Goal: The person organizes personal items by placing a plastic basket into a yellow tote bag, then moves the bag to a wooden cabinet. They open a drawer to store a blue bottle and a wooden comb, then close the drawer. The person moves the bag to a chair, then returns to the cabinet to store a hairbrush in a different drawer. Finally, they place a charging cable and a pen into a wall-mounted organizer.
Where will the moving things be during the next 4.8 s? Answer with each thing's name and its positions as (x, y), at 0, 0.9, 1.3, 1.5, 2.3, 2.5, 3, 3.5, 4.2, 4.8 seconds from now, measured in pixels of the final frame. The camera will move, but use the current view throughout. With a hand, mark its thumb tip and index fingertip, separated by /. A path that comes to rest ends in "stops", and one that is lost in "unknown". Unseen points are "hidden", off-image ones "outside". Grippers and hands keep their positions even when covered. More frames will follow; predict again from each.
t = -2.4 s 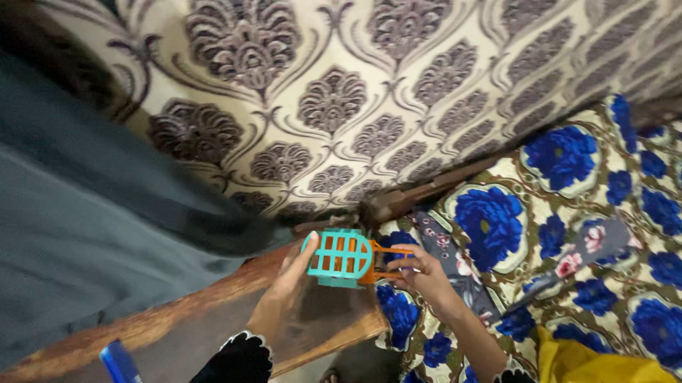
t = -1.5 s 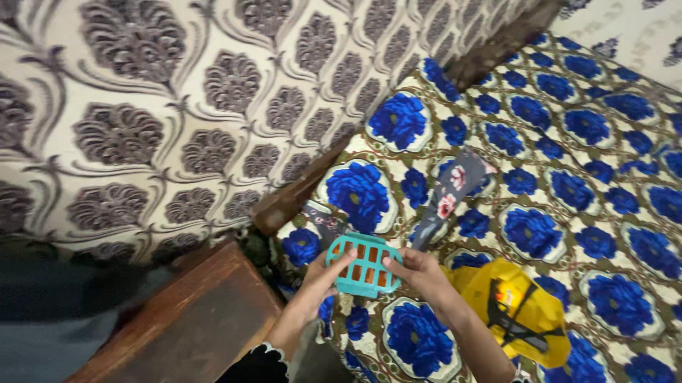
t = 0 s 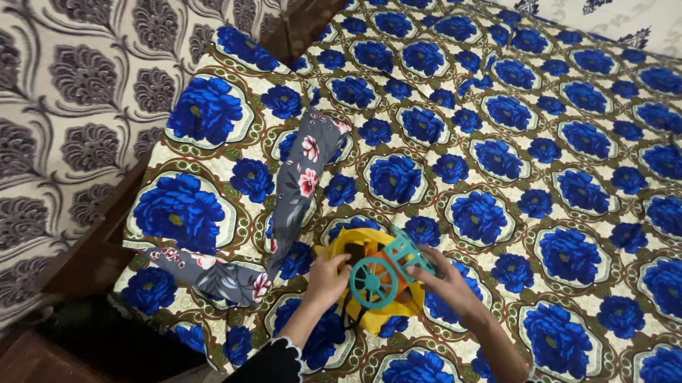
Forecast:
teal and orange plastic toy cart: (388, 272) (374, 220) (373, 199) (373, 204) (368, 207) stops
left hand: (350, 266)/(349, 253) (336, 255)/(339, 240) (352, 252)/(361, 218) (352, 253)/(371, 221) (329, 271)/(348, 226) (327, 272)/(350, 229) (324, 278)/(329, 273) (351, 256)/(360, 237) (358, 278)/(363, 254) (318, 296)/(323, 297)
right hand: (413, 272)/(418, 250) (407, 253)/(406, 250) (379, 279)/(381, 238) (370, 262)/(382, 236) (405, 284)/(408, 253) (414, 285)/(411, 270) (400, 270)/(417, 276) (387, 259)/(394, 271) (436, 249)/(435, 252) (429, 229)/(419, 225)

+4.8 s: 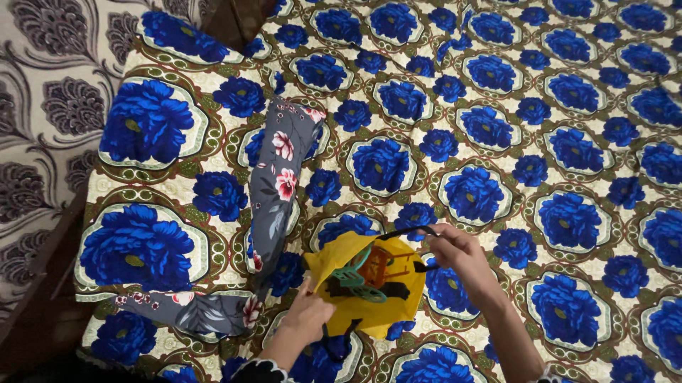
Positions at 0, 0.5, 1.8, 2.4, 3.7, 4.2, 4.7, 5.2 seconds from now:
yellow tote bag: (368, 285) (372, 287) (364, 271) (334, 280) outside outside outside hidden
left hand: (315, 324)/(321, 323) (337, 231)/(316, 234) (284, 249)/(285, 211) (293, 249)/(304, 251) outside outside outside unknown
right hand: (434, 240)/(421, 235) (463, 212)/(451, 210) (417, 264)/(423, 233) (377, 271)/(371, 222) outside outside outside outside

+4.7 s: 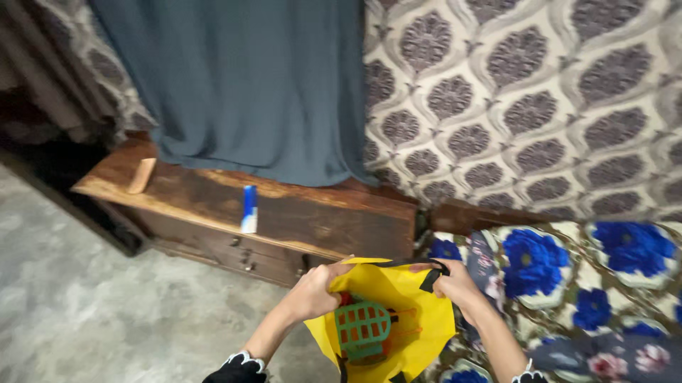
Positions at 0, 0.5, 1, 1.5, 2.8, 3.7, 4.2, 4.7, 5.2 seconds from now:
yellow tote bag: (386, 321) (282, 295) (211, 303) (177, 282) (169, 194) (206, 166) (207, 158) (204, 151) (204, 151)
left hand: (341, 297)/(354, 264) (187, 281)/(207, 242) (90, 291)/(115, 260) (58, 269)/(79, 242) (74, 108)/(99, 90) (131, 95)/(137, 81) (126, 98)/(121, 72) (157, 127)/(163, 122) (208, 177)/(217, 172)
right hand: (438, 289)/(413, 271) (300, 252)/(280, 241) (218, 251)/(198, 241) (214, 211)/(199, 200) (192, 135)/(190, 138) (219, 115)/(224, 114) (221, 125)/(230, 117) (234, 159)/(235, 156) (251, 197)/(251, 193)

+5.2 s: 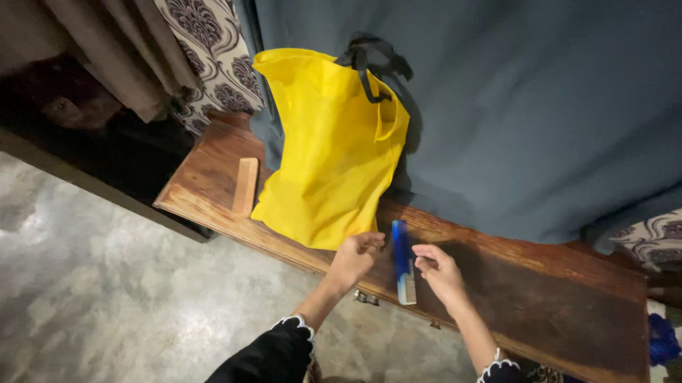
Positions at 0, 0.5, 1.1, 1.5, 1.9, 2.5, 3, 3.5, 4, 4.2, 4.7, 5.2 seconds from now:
blue and white comb: (403, 262) (403, 262) (403, 262) (401, 273) (389, 298) (354, 321) (350, 309) (349, 326) (345, 348) (346, 346) (376, 335) (380, 323)
wooden drawer: hidden hidden hidden hidden hidden (359, 295) (361, 304) (369, 310) (366, 320) (374, 318) stops
left hand: (376, 244)/(383, 232) (385, 259)/(382, 251) (392, 258)/(397, 257) (392, 266)/(396, 264) (383, 293)/(381, 294) (352, 326)/(351, 321) (354, 317)/(356, 309) (346, 335)/(349, 326) (342, 357)/(344, 353) (342, 355)/(346, 348) (353, 313)/(356, 303) (362, 311)/(353, 304)
right hand: (418, 260)/(414, 250) (417, 271)/(421, 256) (417, 265)/(415, 254) (409, 272)/(409, 266) (397, 298)/(395, 290) (360, 325)/(367, 295) (360, 317)/(364, 297) (354, 340)/(358, 329) (346, 366)/(348, 352) (352, 368)/(354, 362) (379, 348)/(376, 336) (387, 337)/(388, 325)

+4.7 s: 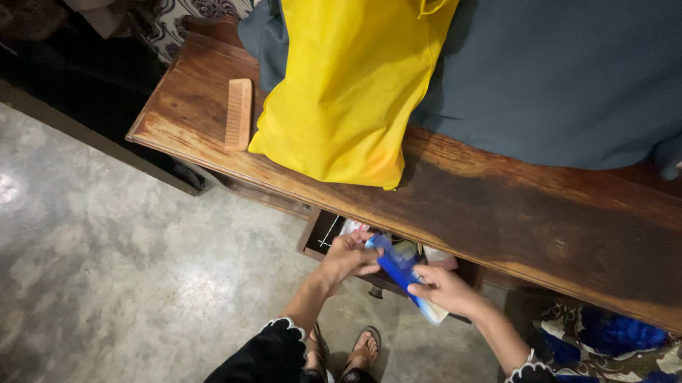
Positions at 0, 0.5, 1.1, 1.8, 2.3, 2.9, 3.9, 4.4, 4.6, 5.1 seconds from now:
wooden comb: (239, 114) (239, 114) (239, 114) (239, 114) (239, 114) (239, 114) (239, 114) (237, 107) (239, 107) (225, 117)
left hand: (380, 254)/(382, 242) (386, 253)/(374, 246) (377, 261)/(378, 259) (379, 268)/(376, 270) (390, 261)/(390, 258) (345, 225)/(352, 212) (205, 141)/(209, 140) (217, 117)/(219, 120) (218, 110)/(224, 116) (211, 116)/(224, 132)
right hand: (408, 290)/(402, 278) (417, 278)/(417, 266) (419, 285)/(418, 272) (418, 283)/(414, 273) (421, 264)/(416, 255) (387, 228)/(384, 222) (240, 147)/(244, 133) (232, 129)/(251, 101) (236, 123)/(253, 107) (222, 119)/(231, 105)

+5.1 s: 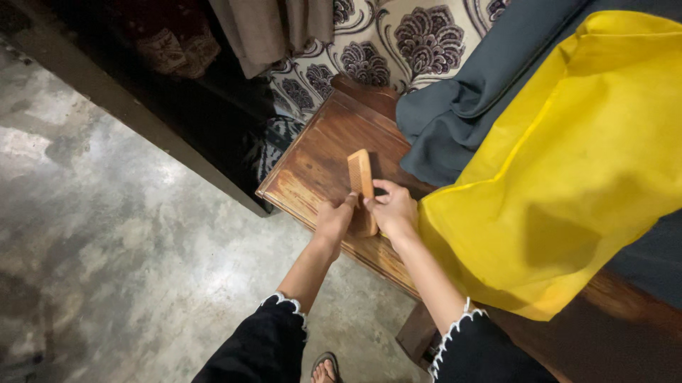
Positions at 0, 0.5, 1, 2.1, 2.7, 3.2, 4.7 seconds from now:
wooden comb: (362, 191) (380, 213) (446, 286) outside outside outside outside
wooden drawer: (424, 340) (424, 340) (424, 340) (424, 340) (424, 340) (424, 340) (448, 337)
left hand: (354, 193)/(358, 208) (369, 199)/(349, 186) (445, 257)/(420, 227) outside outside outside outside/(530, 349)
right hand: (366, 200)/(376, 184) (393, 228)/(394, 218) (473, 306)/(467, 286) outside outside outside outside

